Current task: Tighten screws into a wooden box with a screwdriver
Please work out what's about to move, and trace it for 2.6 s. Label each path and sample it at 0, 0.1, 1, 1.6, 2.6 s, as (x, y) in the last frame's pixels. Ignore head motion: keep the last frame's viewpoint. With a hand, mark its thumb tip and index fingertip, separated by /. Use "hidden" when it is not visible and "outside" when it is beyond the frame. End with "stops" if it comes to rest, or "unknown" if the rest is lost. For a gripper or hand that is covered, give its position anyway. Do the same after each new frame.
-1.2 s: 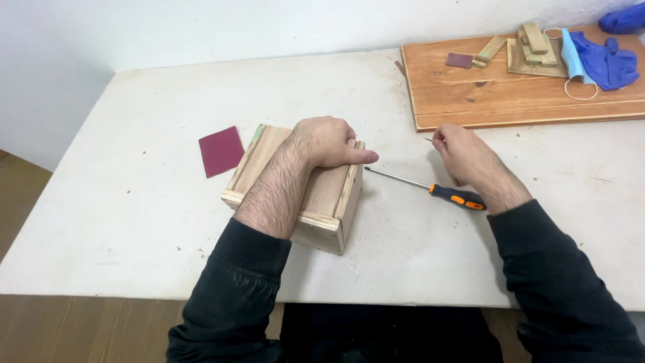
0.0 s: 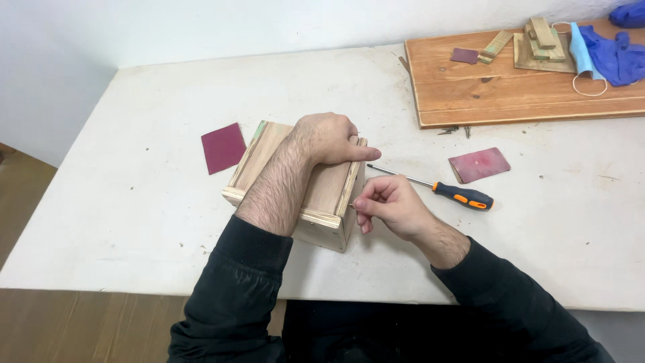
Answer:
black and orange screwdriver: (430, 186) (430, 186) (432, 186) (457, 177) (466, 225)
left hand: (379, 151)/(352, 148) (378, 152)/(350, 150) (380, 156)/(343, 158) stops
right hand: (353, 205)/(357, 209) (354, 202)/(356, 211) (455, 209)/(463, 178) (491, 204)/(493, 187) (500, 241)/(516, 224)

